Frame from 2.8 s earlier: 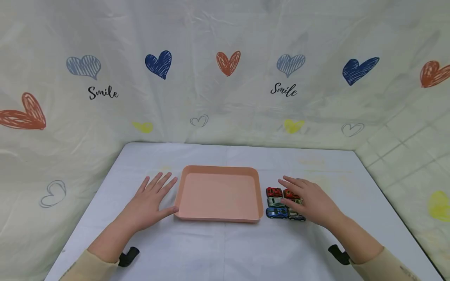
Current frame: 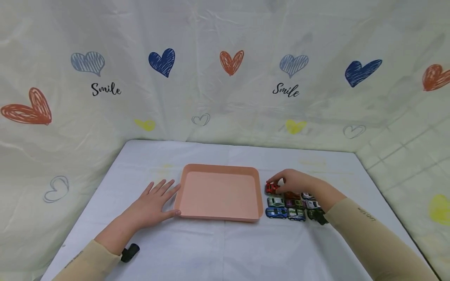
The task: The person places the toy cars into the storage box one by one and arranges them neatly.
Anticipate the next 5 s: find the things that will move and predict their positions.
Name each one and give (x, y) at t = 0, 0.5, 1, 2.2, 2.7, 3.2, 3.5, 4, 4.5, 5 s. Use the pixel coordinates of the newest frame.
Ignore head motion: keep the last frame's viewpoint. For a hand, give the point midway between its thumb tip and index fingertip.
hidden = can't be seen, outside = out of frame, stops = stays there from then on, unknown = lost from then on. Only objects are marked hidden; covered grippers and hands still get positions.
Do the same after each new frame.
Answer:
red toy car: (273, 189) (273, 182) (259, 181) (204, 189) (202, 199) (204, 199) (204, 199) (198, 201) stops
right hand: (277, 188) (279, 182) (265, 180) (208, 188) (204, 199) (205, 198) (207, 197) (201, 200) stops

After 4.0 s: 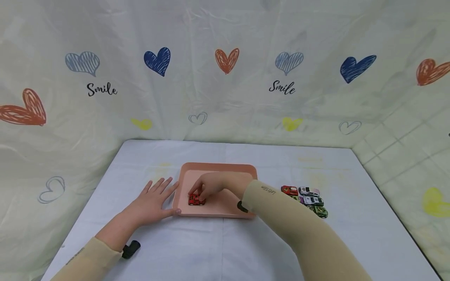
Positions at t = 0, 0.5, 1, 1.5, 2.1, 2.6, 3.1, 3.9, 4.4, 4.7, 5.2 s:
right hand: (199, 198) (198, 199) (199, 196) (206, 186) (236, 180) (268, 186) (278, 191) (279, 199) (278, 198) (276, 197) (277, 191)

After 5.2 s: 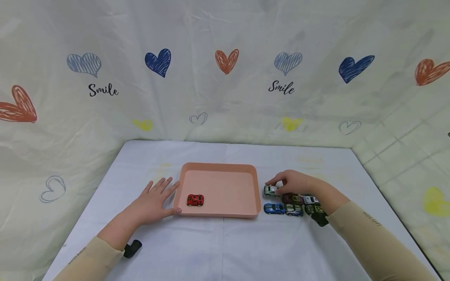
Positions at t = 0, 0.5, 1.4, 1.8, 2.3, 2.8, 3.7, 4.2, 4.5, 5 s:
pale green and white toy car: (272, 190) (269, 185) (225, 176) (212, 181) (204, 185) (199, 186) stops
right hand: (276, 190) (274, 184) (230, 175) (215, 180) (206, 185) (201, 185) (200, 185) (206, 177) (215, 170) (243, 170)

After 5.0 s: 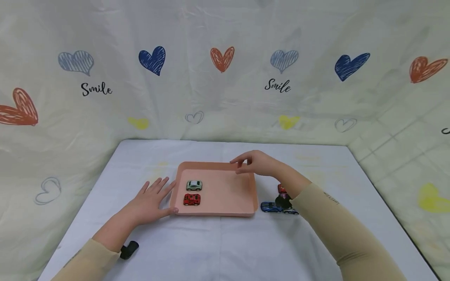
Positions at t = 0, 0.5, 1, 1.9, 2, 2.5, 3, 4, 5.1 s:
blue toy car: (271, 207) (271, 207) (271, 207) (270, 206) (270, 206) (269, 203) (271, 191) (244, 176) (207, 173)
right hand: (240, 169) (267, 186) (277, 198) (277, 207) (277, 207) (277, 203) (279, 191) (252, 176) (213, 173)

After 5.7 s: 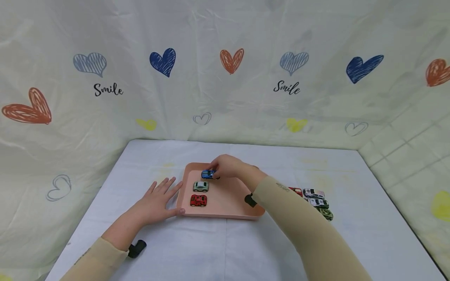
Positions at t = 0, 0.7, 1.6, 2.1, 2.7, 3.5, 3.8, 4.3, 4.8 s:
right hand: (215, 175) (211, 176) (208, 175) (208, 174) (215, 168) (252, 170) (269, 179) (290, 189) (299, 191)

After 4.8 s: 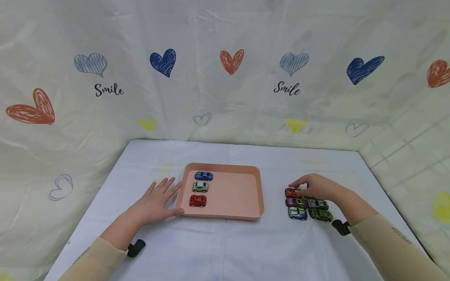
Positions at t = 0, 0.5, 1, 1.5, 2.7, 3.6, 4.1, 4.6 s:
orange-red toy car: (293, 192) (292, 192) (292, 192) (291, 191) (276, 181) (235, 185) (226, 197) (222, 200)
right hand: (298, 192) (298, 193) (298, 192) (296, 190) (282, 179) (239, 185) (229, 197) (225, 201)

